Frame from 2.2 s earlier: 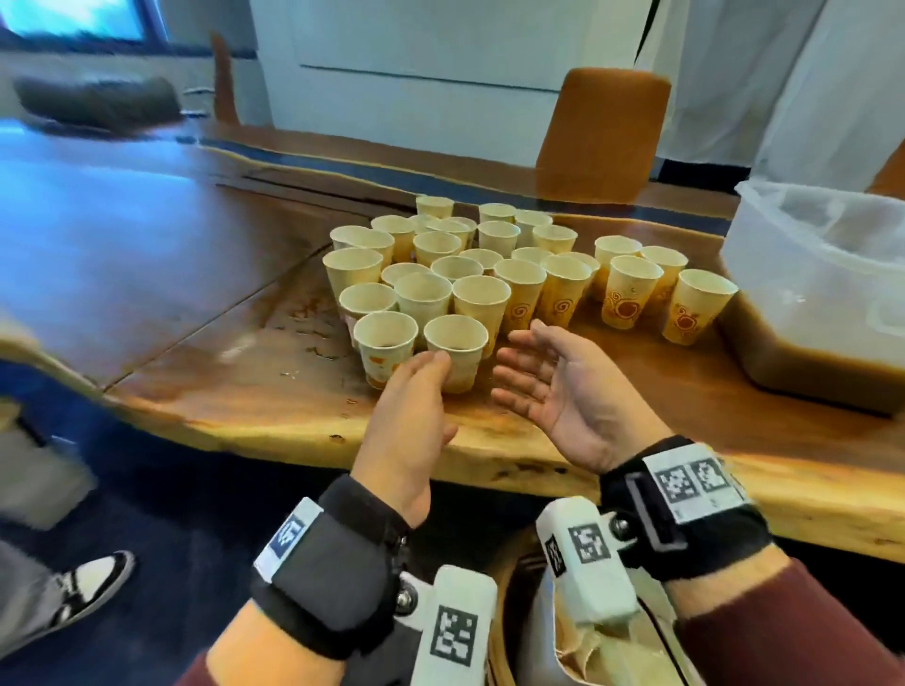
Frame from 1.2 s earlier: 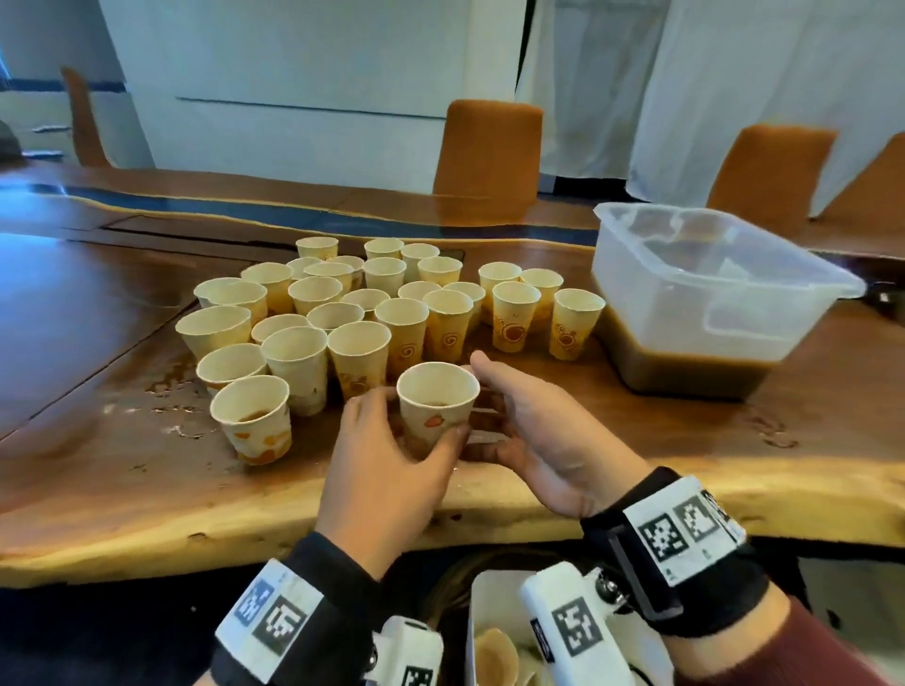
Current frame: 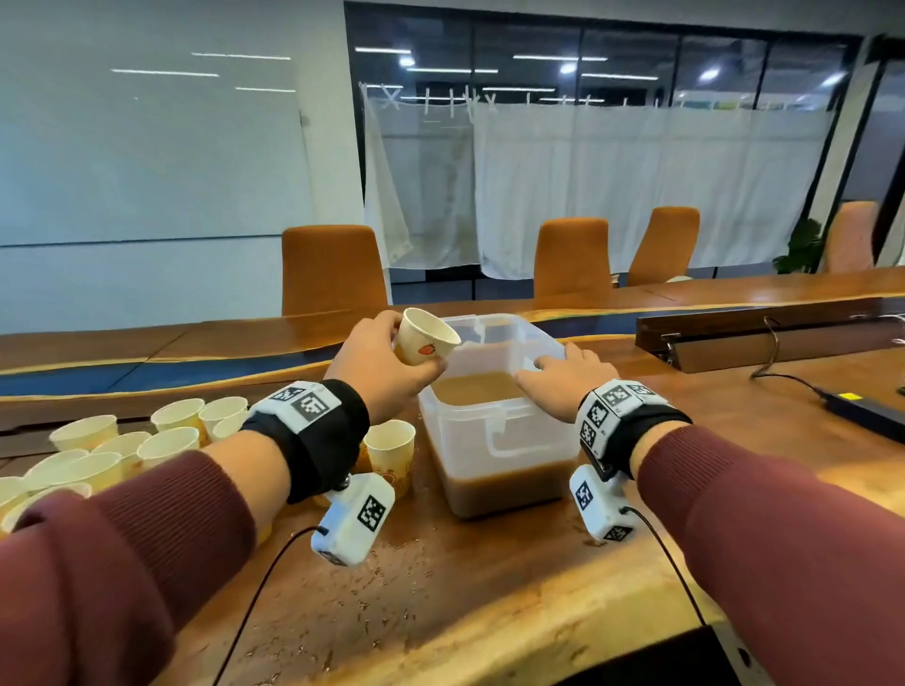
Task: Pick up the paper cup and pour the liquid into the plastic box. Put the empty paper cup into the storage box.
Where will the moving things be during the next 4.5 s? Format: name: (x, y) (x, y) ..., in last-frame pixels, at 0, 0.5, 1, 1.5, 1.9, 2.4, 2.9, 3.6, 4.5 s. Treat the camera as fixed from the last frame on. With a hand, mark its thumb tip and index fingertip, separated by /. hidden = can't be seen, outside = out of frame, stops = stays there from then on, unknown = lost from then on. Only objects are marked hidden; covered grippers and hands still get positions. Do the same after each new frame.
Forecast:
small white paper cup with strawberry print: (424, 338) (426, 337) (440, 334) (445, 335) (460, 349) (409, 352) (360, 441) outside hidden
left hand: (448, 361)/(417, 324) (440, 365)/(418, 317) (448, 357)/(441, 311) (438, 354)/(449, 305) (425, 383)/(466, 332) (428, 376)/(407, 337) (386, 438)/(359, 406) outside outside
right hand: (525, 372)/(538, 359) (527, 371)/(538, 363) (530, 371)/(539, 373) (530, 372)/(538, 374) (529, 370)/(535, 373) (522, 364)/(532, 367) (493, 390)/(485, 400) outside outside

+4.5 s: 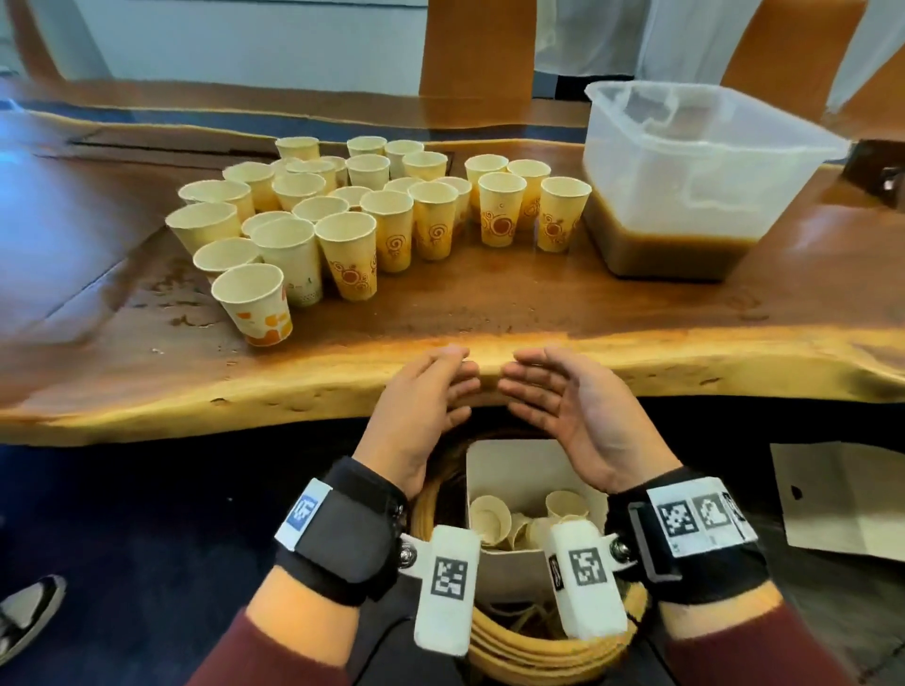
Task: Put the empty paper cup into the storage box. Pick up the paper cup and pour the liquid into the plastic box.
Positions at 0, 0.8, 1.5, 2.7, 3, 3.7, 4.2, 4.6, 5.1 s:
yellow paper cup with sun swirl print: (349, 255) (348, 242) (486, 191) (659, 69) (658, 58) (668, 51) (680, 60) (696, 68) (669, 95)
left hand: (457, 347)/(474, 350) (359, 264)/(353, 248) (510, 227)/(462, 196) (649, 114)/(650, 50) (644, 101)/(651, 32) (649, 93)/(668, 23) (648, 96)/(681, 33) (634, 111)/(690, 40) (630, 124)/(669, 64)
right hand: (551, 347)/(518, 358) (368, 240)/(361, 243) (523, 175)/(497, 188) (766, 124)/(790, 124) (766, 125)/(792, 124) (768, 123)/(789, 124) stops

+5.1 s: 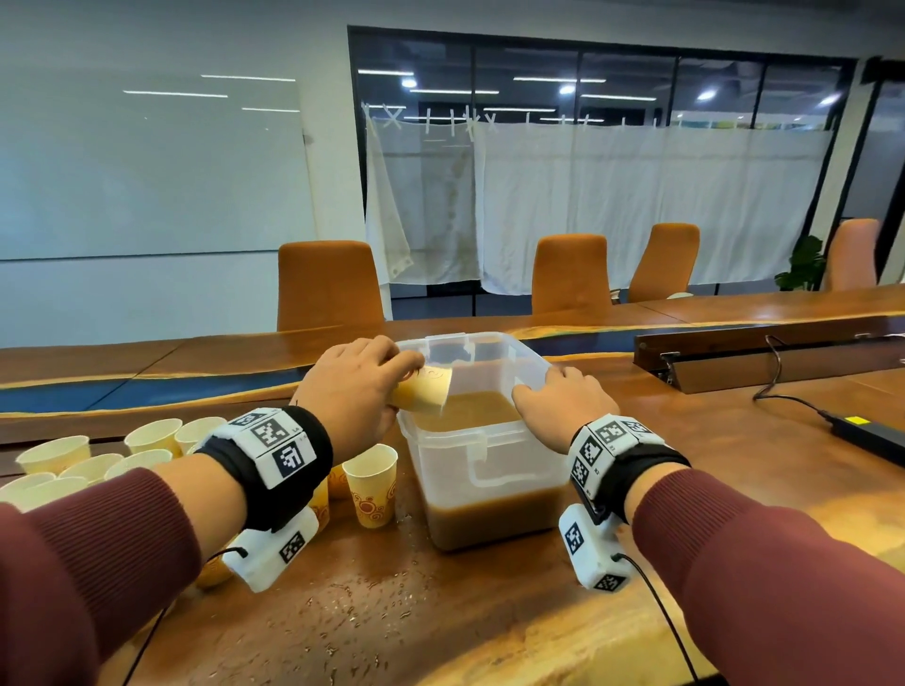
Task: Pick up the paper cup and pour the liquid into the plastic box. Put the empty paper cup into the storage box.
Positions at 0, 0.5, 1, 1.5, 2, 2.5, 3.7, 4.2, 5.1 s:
yellow paper cup with sun swirl print: (421, 389) (397, 389) (378, 593) outside outside stops
yellow paper cup with spiral print: (131, 595) (131, 595) (131, 595) (131, 595) (131, 595) (131, 595) (118, 589) (194, 522) (412, 362)
left hand: (401, 410)/(419, 358) (400, 427)/(384, 367) (391, 622)/(364, 581) outside outside outside (129, 617)/(99, 568) (218, 549)/(172, 498) (424, 397)/(401, 350)
right hand: (526, 384)/(551, 373) (508, 380)/(534, 366) (489, 537)/(454, 553) outside outside outside (129, 581)/(135, 576) (238, 477)/(217, 513) (552, 395)/(571, 381)

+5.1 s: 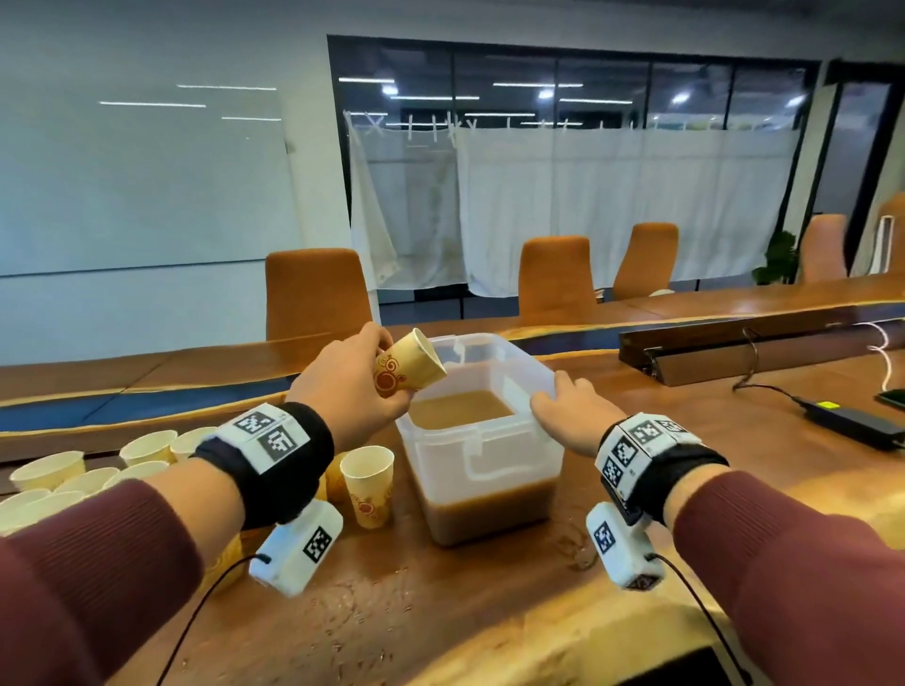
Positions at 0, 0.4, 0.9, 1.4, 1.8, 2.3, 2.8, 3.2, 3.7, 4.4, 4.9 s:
yellow paper cup with spiral print: (407, 364) (414, 366) (413, 365) (427, 374) (435, 384) (376, 406) (380, 642) outside outside outside hidden
yellow paper cup with spiral print: (209, 553) (209, 553) (209, 553) (209, 553) (209, 553) (209, 553) (209, 553) (209, 553) (209, 553) (209, 553) (204, 529)
left hand: (420, 397)/(397, 353) (416, 391)/(404, 349) (412, 388)/(407, 341) (408, 391)/(423, 344) (399, 408)/(427, 358) (396, 429)/(354, 401) (402, 683)/(347, 635) outside outside (224, 632)/(221, 612) (219, 548)/(186, 531)
right hand: (542, 391)/(559, 377) (544, 391)/(560, 381) (543, 392)/(558, 383) (542, 391)/(559, 382) (543, 392)/(557, 388) (552, 390)/(557, 374) (426, 590)/(402, 630) outside outside (340, 590)/(312, 614) (199, 510)/(210, 515)

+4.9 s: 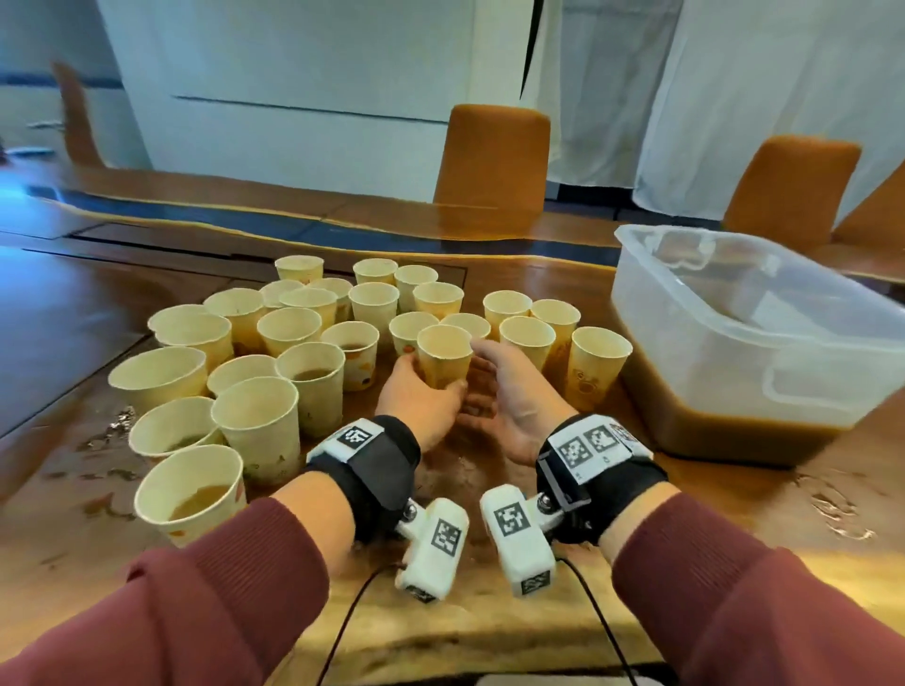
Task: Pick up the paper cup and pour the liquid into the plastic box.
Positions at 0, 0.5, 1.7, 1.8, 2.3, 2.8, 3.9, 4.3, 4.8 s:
yellow paper cup with spiral print: (444, 356) (490, 339) (727, 246) (732, 245) (748, 261) (765, 262) (804, 291) (733, 242) (642, 453)
left hand: (461, 378)/(424, 354) (525, 354)/(477, 325) (741, 278)/(719, 218) (741, 278)/(727, 214) (750, 293)/(745, 225) (751, 288)/(763, 217) (770, 284)/(823, 226) (756, 277)/(721, 219) (720, 472)/(644, 437)
right hand: (460, 337)/(453, 346) (521, 323)/(497, 331) (853, 302)/(887, 282) (853, 305)/(885, 286) (852, 305)/(881, 290) (853, 304)/(881, 290) (853, 299)/(874, 291) (899, 272)/(882, 280) (780, 436)/(744, 445)

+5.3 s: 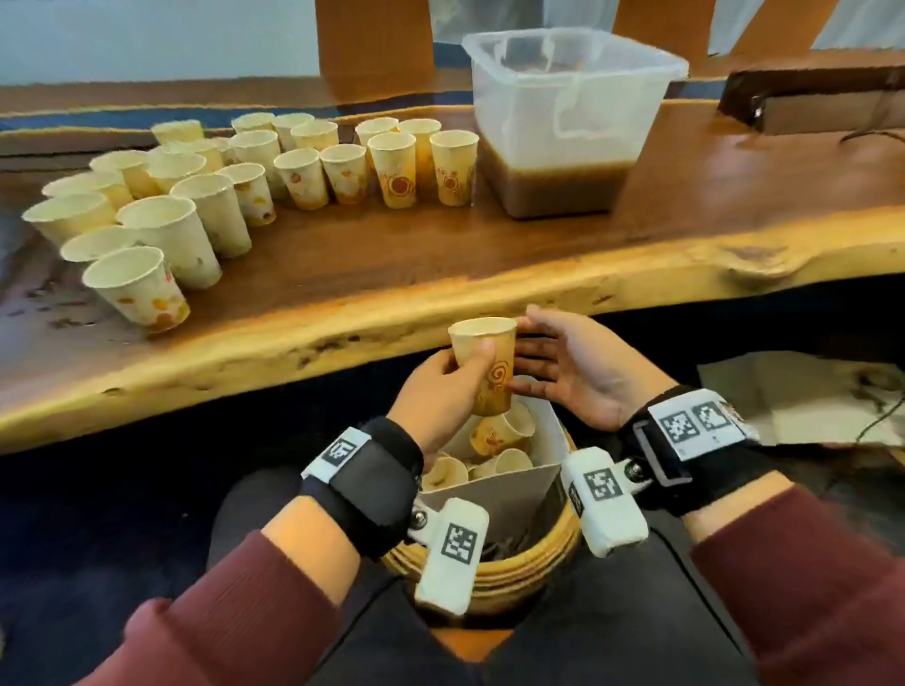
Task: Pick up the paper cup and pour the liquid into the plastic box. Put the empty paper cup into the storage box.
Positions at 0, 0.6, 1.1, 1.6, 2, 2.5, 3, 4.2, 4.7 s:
yellow paper cup with spiral print: (485, 364) (433, 471) (433, 471) (433, 471) (433, 471) (433, 471) hidden hidden hidden
white paper cup with orange patches: (139, 289) (139, 289) (139, 289) (139, 289) (142, 282) (229, 239) (434, 77) (539, 10) (536, 20)
left hand: (488, 335)/(488, 347) (438, 392)/(393, 378) (401, 288)/(412, 291) (200, 251)/(170, 268) (172, 301)/(113, 283) (257, 244)/(207, 229) (461, 71)/(418, 51) (540, 48)/outside (538, 50)/outside
right hand: (525, 311)/(508, 331) (480, 379)/(475, 389) (456, 281)/(437, 307) (261, 212)/(251, 242) (141, 253)/(137, 267) (249, 194)/(238, 216) outside (602, 51)/(621, 53) (608, 52)/(627, 54)

